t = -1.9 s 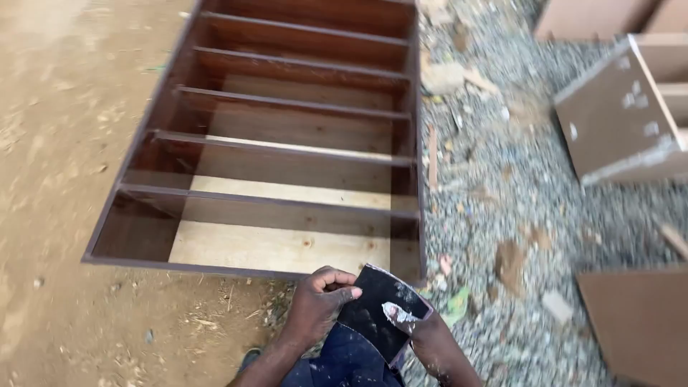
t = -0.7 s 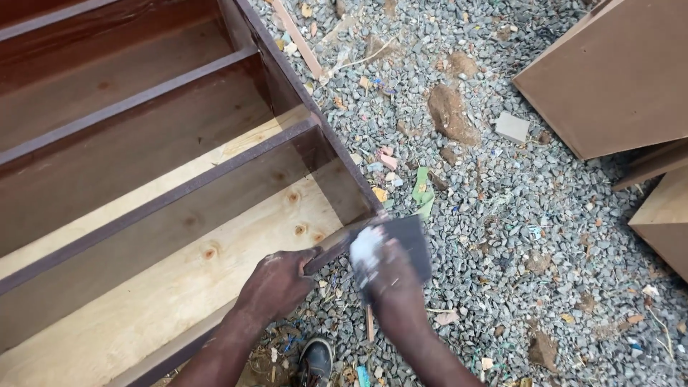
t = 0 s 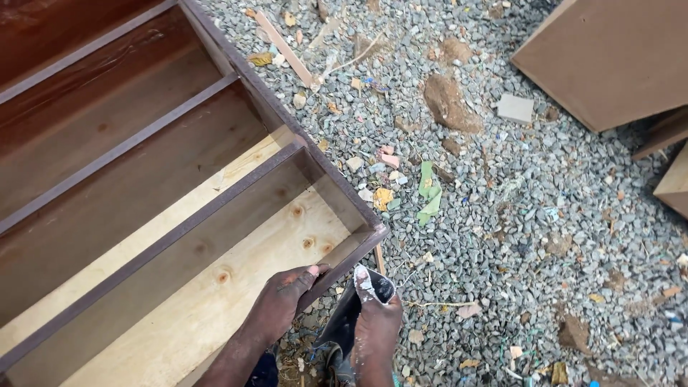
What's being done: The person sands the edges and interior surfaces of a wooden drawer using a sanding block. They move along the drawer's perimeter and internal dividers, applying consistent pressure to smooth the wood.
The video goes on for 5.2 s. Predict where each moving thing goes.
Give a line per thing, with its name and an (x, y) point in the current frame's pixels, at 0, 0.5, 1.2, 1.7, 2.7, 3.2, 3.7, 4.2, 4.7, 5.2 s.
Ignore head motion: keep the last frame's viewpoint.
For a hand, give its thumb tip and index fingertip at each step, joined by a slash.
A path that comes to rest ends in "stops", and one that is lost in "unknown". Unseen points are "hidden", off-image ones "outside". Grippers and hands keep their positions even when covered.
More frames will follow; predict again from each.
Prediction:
dark gray sandpaper sheet: (355, 303) (363, 271) (362, 275) (392, 248) (359, 281) (362, 280) (370, 267) (367, 268) (350, 282) (372, 268)
left hand: (314, 266)/(331, 265) (369, 203)/(364, 222) (372, 207)/(365, 226) (383, 209)/(371, 226) (373, 211)/(364, 228) (371, 211)/(355, 226) (371, 209)/(357, 224) (370, 208)/(363, 229) stops
right hand: (360, 307)/(397, 303) (364, 265)/(385, 264) (359, 276)/(390, 267) (392, 242)/(410, 252) (371, 246)/(403, 273) (367, 253)/(405, 280) (374, 260)/(411, 286) (371, 247)/(403, 280) (386, 228)/(413, 261) (384, 240)/(406, 288)

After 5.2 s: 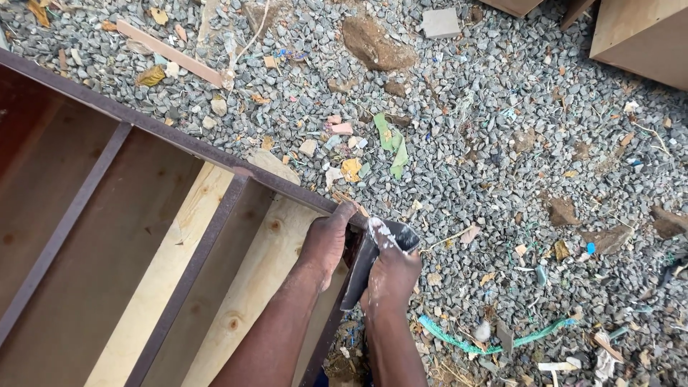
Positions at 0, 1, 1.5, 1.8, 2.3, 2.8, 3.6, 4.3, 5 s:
dark gray sandpaper sheet: (377, 256) (366, 288) (444, 246) (407, 241) (386, 273) (379, 294) (390, 271) (357, 351) (348, 358)
left hand: (353, 205)/(358, 225) (355, 207)/(358, 226) (383, 231)/(380, 228) (330, 295)/(338, 278) (294, 324)/(319, 317) (279, 374)/(276, 329) (288, 383)/(305, 334) outside/(257, 349) outside
right hand: (378, 226)/(416, 258) (369, 290)/(403, 294) (448, 281)/(468, 253) (424, 245)/(406, 206) (370, 311)/(369, 291) (368, 339)/(358, 316) (388, 314)/(370, 303) outside outside/(329, 370)

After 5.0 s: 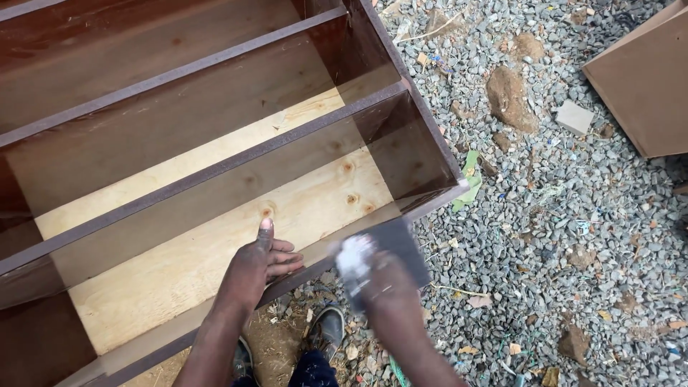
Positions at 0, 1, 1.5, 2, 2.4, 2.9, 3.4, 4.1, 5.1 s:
dark gray sandpaper sheet: (384, 261) (458, 231) (364, 269) (397, 262) (374, 276) (352, 291) (504, 225) (478, 230) (451, 219)
left hand: (267, 222)/(299, 253) (292, 256)/(301, 257) (269, 244)/(292, 239) (270, 249)/(299, 252) (253, 239)/(287, 241) (272, 239)/(295, 246) (299, 238)/(296, 254) (426, 216)/(433, 205) (419, 217)/(441, 194)
right hand: (355, 292)/(360, 263) (424, 238)/(427, 219) (319, 290)/(337, 284) (355, 269)/(390, 258) (338, 284)/(336, 290) (320, 327)/(313, 303) (483, 234)/(486, 206) (476, 212)/(498, 215) (459, 213)/(460, 213)

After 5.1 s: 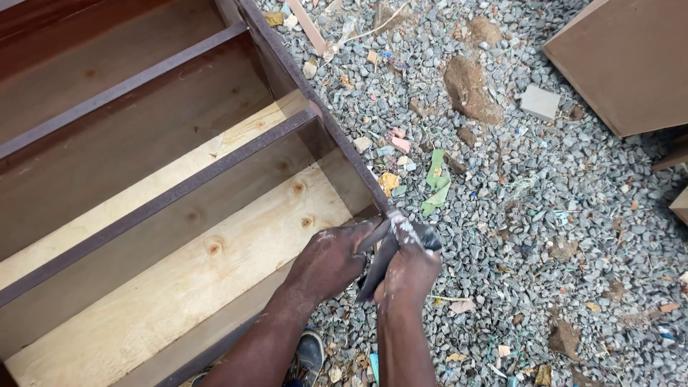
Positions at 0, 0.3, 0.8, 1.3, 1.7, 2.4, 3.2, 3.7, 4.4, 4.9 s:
dark gray sandpaper sheet: (393, 252) (392, 247) (396, 245) (391, 247) (391, 255) (389, 254) (440, 249) (319, 309) (275, 334) (273, 333)
left hand: (350, 260)/(376, 227) (370, 251)/(369, 193) (350, 258)/(379, 194) (349, 259)/(389, 207) (359, 257)/(385, 218) (370, 251)/(390, 231) (375, 240)/(375, 225) (228, 334)/(247, 306) (212, 343)/(226, 317) (210, 331)/(222, 308)
right hand: (402, 243)/(402, 245) (399, 225)/(412, 234) (405, 228)/(409, 232) (399, 231)/(398, 233) (397, 235)/(403, 240) (388, 231)/(392, 234) (449, 255)/(475, 245) (303, 351)/(286, 310) (228, 365)/(242, 312) (224, 365)/(244, 305)

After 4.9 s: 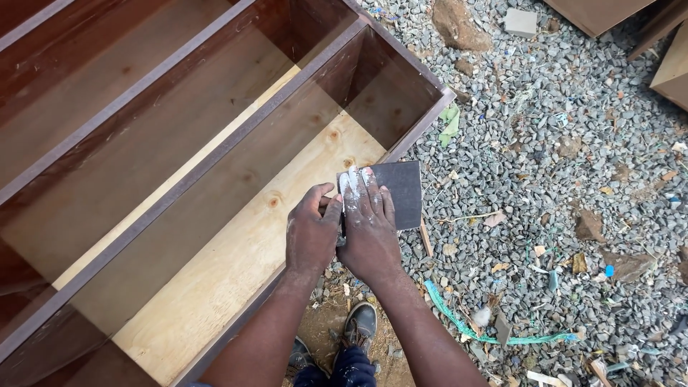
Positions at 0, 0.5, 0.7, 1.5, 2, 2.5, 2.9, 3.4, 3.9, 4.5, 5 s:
dark gray sandpaper sheet: (381, 198) (382, 202) (382, 205) (372, 200) (368, 197) (402, 169) (373, 216) (397, 200) (413, 188) (343, 237) (428, 164)
left hand: (336, 200)/(334, 189) (340, 198)/(344, 206) (338, 199)/(344, 209) (330, 196)/(338, 211) (319, 201)/(338, 209) (296, 192)/(296, 181) (283, 204)/(307, 224) (304, 223)/(312, 209) (296, 218)/(294, 202) (275, 215)/(273, 198) (277, 208)/(300, 215)
right hand: (344, 239)/(348, 188) (355, 253)/(354, 193) (353, 251)/(350, 196) (372, 225)/(372, 210) (353, 245)/(352, 198) (403, 199)/(381, 178) (362, 243)/(358, 230) (372, 220)/(375, 201) (391, 204)/(405, 183) (331, 274)/(309, 254) (389, 187)/(386, 171)

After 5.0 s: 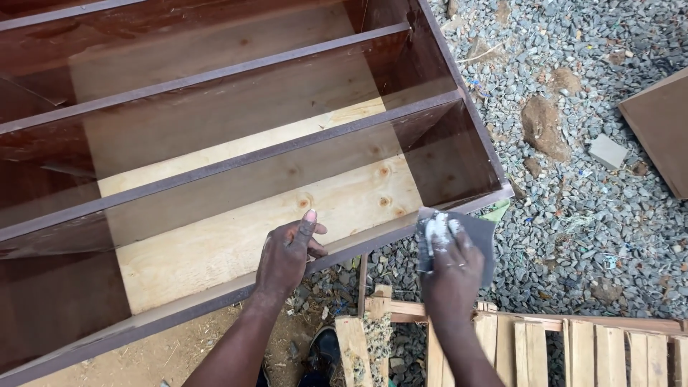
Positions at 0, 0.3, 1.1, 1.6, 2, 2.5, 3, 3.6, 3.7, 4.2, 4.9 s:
dark gray sandpaper sheet: (457, 246) (486, 229) (468, 237) (308, 298) (367, 279) (314, 290) (290, 309) (341, 279) (271, 310) (386, 269) (416, 242)
left hand: (308, 219)/(323, 233) (311, 222)/(321, 233) (384, 296)/(387, 254) (236, 262)/(251, 288) (223, 270)/(239, 258) (206, 268)/(233, 253) (187, 279)/(219, 246) (174, 275)/(207, 244) (177, 272)/(212, 241) (165, 245)/(216, 243) (362, 309)/(355, 259)
right hand: (412, 249)/(416, 234) (471, 237)/(465, 230) (454, 262)/(455, 227) (298, 332)/(267, 302) (348, 302)/(343, 273) (297, 319)/(290, 293) (264, 336)/(254, 317) (322, 295)/(310, 273) (244, 362)/(231, 321) (360, 290)/(360, 268) (412, 275)/(396, 223)

